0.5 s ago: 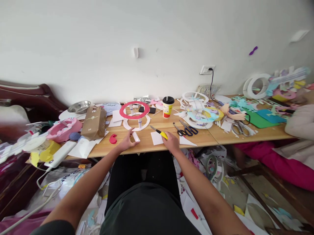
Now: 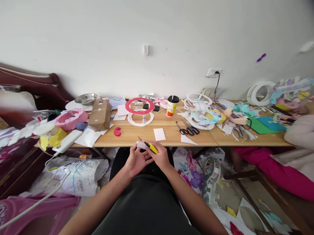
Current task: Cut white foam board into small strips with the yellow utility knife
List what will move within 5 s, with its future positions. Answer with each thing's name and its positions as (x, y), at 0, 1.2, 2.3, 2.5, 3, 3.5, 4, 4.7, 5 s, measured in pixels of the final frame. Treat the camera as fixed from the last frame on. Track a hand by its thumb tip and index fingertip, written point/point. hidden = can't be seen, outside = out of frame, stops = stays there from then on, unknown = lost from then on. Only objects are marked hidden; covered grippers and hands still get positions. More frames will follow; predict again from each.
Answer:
yellow utility knife: (151, 146) (150, 157) (156, 161) (156, 161) (155, 156) (172, 130) stops
white foam strip: (142, 146) (141, 153) (148, 160) (149, 161) (146, 159) (152, 133) (152, 132) (152, 129) (144, 131)
left hand: (138, 144)/(147, 144) (137, 150)/(149, 150) (151, 177)/(144, 148) (151, 177)/(145, 147) (149, 170)/(148, 147) (155, 140)/(155, 125) (158, 139)/(160, 125) (154, 135)/(155, 122) (144, 133)/(145, 127)
right hand: (148, 149)/(147, 145) (149, 159)/(147, 155) (150, 161)/(150, 162) (150, 162)/(151, 163) (149, 157)/(149, 159) (167, 131)/(168, 134) stops

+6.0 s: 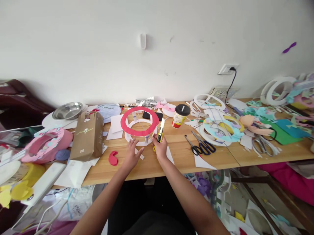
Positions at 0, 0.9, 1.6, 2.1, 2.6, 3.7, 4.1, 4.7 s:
yellow utility knife: (160, 133) (157, 134) (195, 150) (200, 152) (200, 153) (171, 153) (170, 154) (173, 156)
left hand: (142, 148)/(140, 141) (152, 136)/(151, 138) (153, 135)/(149, 139) (154, 135)/(150, 139) (154, 136)/(151, 138) (133, 147)/(134, 144) (166, 169)/(165, 151) (166, 169)/(165, 152)
right hand: (154, 136)/(155, 136) (153, 137)/(153, 135) (189, 152)/(189, 149) (191, 152)/(190, 152) (191, 154)/(192, 153) (167, 160)/(168, 160) (167, 160)/(169, 162) (172, 161)/(172, 156)

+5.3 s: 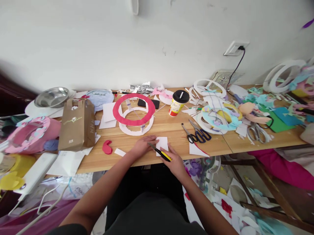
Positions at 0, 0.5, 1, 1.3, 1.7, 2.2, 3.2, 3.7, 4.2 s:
yellow utility knife: (163, 154) (162, 152) (161, 151) (154, 159) (153, 155) (166, 154) (169, 156) (170, 155) (171, 154)
white foam strip: (121, 153) (121, 153) (121, 153) (127, 160) (124, 159) (159, 140) (165, 139) stops
white foam strip: (158, 146) (156, 147) (155, 147) (148, 144) stops
left hand: (156, 147)/(159, 141) (157, 144)/(158, 142) (153, 150)/(157, 141) (125, 166)/(128, 155) (123, 165)/(126, 159) (162, 144)/(161, 139) (166, 157)/(167, 141) (167, 155)/(169, 140) (168, 157)/(171, 140)
right hand: (162, 157)/(161, 148) (161, 156)/(161, 148) (161, 156)/(161, 148) (158, 161)/(153, 157) (151, 160)/(149, 154) (167, 156)/(163, 149) (170, 157)/(167, 151) (171, 157)/(169, 151) (172, 157)/(170, 152)

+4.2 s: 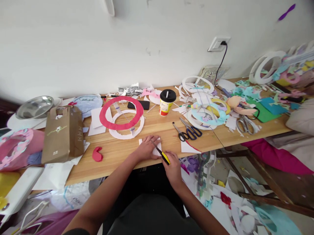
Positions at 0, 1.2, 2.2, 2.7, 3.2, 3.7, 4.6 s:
yellow utility knife: (163, 155) (162, 143) (165, 151) (157, 133) (153, 153) (148, 161) (149, 165)
white foam strip: (158, 140) (150, 137) (153, 145) (147, 148) (147, 152) (147, 148) (148, 151)
left hand: (160, 159)/(162, 141) (153, 139)/(152, 134) (148, 148)/(148, 146) (148, 162)/(144, 154) (150, 162)/(149, 145) (148, 159)/(149, 144) (147, 146)/(150, 142)
right hand: (164, 158)/(162, 154) (162, 148)/(162, 145) (164, 156)/(165, 152) (156, 140)/(156, 139) (153, 158)/(153, 151) (151, 163)/(145, 158) (151, 164)/(145, 158)

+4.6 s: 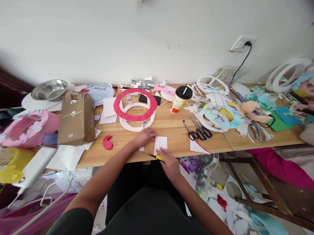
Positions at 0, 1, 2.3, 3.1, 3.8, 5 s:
yellow utility knife: (158, 157) (157, 157) (162, 154) (167, 146) (163, 145) (165, 152)
white foam strip: (158, 145) (157, 143) (157, 139) (157, 138) (157, 139) (158, 141)
left hand: (156, 139)/(159, 136) (157, 138)/(155, 138) (156, 150)/(160, 145) (160, 154)/(161, 146) stops
right hand: (160, 157)/(155, 150) (157, 158)/(154, 150) (162, 154)/(158, 148) (168, 151)/(167, 142) (165, 153)/(165, 142) (169, 164)/(168, 151)

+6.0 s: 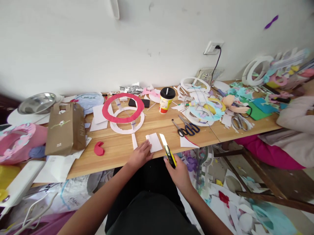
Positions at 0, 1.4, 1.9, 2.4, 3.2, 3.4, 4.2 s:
yellow utility knife: (168, 153) (159, 139) (157, 138) (157, 138) (147, 129) stops
right hand: (167, 159)/(167, 158) (154, 143)/(157, 142) (154, 144)/(156, 143) (154, 144)/(157, 144) (148, 136)/(148, 133) (147, 136)/(149, 135) (148, 136)/(147, 132)

